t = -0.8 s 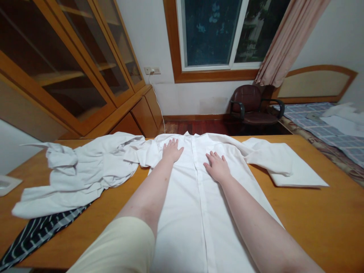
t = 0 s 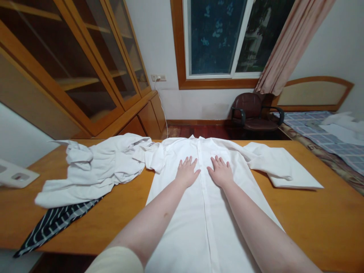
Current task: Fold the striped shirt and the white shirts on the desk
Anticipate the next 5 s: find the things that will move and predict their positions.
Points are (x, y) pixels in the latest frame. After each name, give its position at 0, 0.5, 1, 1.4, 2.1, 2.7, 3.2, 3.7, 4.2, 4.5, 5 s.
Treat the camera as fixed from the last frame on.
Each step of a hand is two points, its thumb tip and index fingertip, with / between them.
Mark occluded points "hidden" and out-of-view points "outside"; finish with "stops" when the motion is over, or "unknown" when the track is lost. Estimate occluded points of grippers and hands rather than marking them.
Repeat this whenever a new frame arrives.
left hand: (200, 170)/(197, 159) (200, 183)/(198, 169) (201, 191)/(199, 176) (203, 170)/(199, 164) (206, 168)/(203, 157) (206, 168)/(203, 158) unknown

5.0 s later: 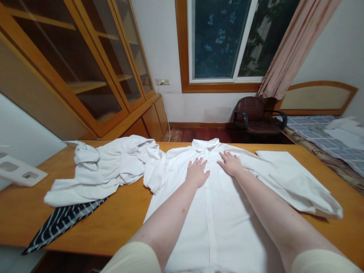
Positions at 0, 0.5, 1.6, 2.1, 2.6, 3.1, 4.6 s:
right hand: (217, 161)/(220, 153) (230, 160)/(235, 153) (317, 189)/(324, 190) (350, 200)/(349, 203) outside (219, 185)/(210, 173) (222, 182)/(220, 172)

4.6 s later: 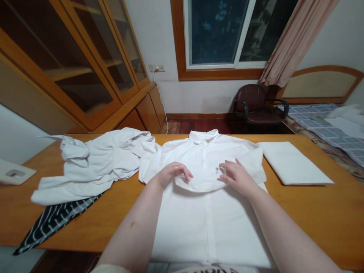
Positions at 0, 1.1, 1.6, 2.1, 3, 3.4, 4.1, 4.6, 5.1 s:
left hand: (185, 167)/(188, 176) (174, 164)/(174, 166) (181, 163)/(181, 163) (199, 161)/(199, 155) (220, 149)/(219, 147) (219, 142)/(218, 144) (224, 151)/(224, 145) (220, 155)/(213, 152) (191, 168)/(186, 160)
right hand: (221, 175)/(219, 165) (251, 158)/(255, 154) (250, 156)/(251, 161) (239, 161)/(240, 152) (241, 161)/(244, 164) (246, 159)/(246, 163) (257, 162)/(255, 164) (253, 164)/(253, 166) (249, 162)/(251, 166)

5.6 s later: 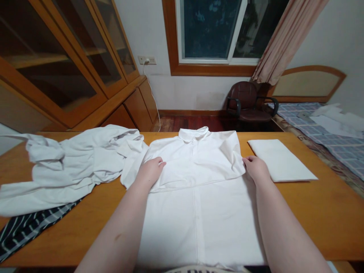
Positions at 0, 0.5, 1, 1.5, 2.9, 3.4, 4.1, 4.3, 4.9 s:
left hand: (164, 163)/(162, 165) (166, 166)/(163, 169) (163, 167)/(158, 171) (163, 166)/(159, 172) (200, 192)/(206, 179) (192, 174)/(193, 176) (195, 182)/(195, 182) (197, 191)/(199, 182) (197, 188)/(198, 184)
right hand: (245, 159)/(245, 162) (239, 160)/(241, 164) (245, 158)/(247, 163) (243, 158)/(245, 163) (228, 178)/(225, 160) (220, 176)/(214, 163) (241, 170)/(242, 168) (239, 161)/(245, 169) (240, 155)/(242, 159)

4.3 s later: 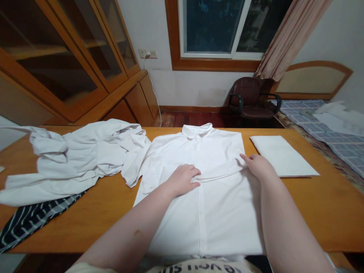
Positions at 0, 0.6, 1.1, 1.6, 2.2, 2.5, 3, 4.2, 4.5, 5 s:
right hand: (241, 156)/(246, 164) (242, 150)/(243, 154) (239, 147)/(242, 153) (245, 138)/(242, 145) (242, 140)/(242, 144) (241, 138)/(242, 142) (241, 139)/(243, 140) unknown

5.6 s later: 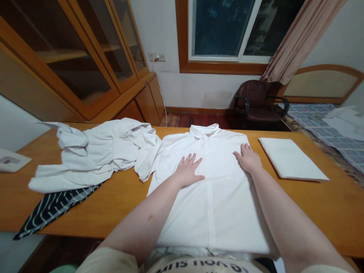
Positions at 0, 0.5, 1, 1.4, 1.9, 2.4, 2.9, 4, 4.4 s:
left hand: (204, 179)/(201, 158) (193, 170)/(192, 157) (170, 165)/(172, 157) (143, 149)/(143, 146) (200, 175)/(207, 164) (168, 153)/(172, 152) (176, 154)/(176, 150) (179, 157)/(175, 147) (179, 156)/(174, 147)

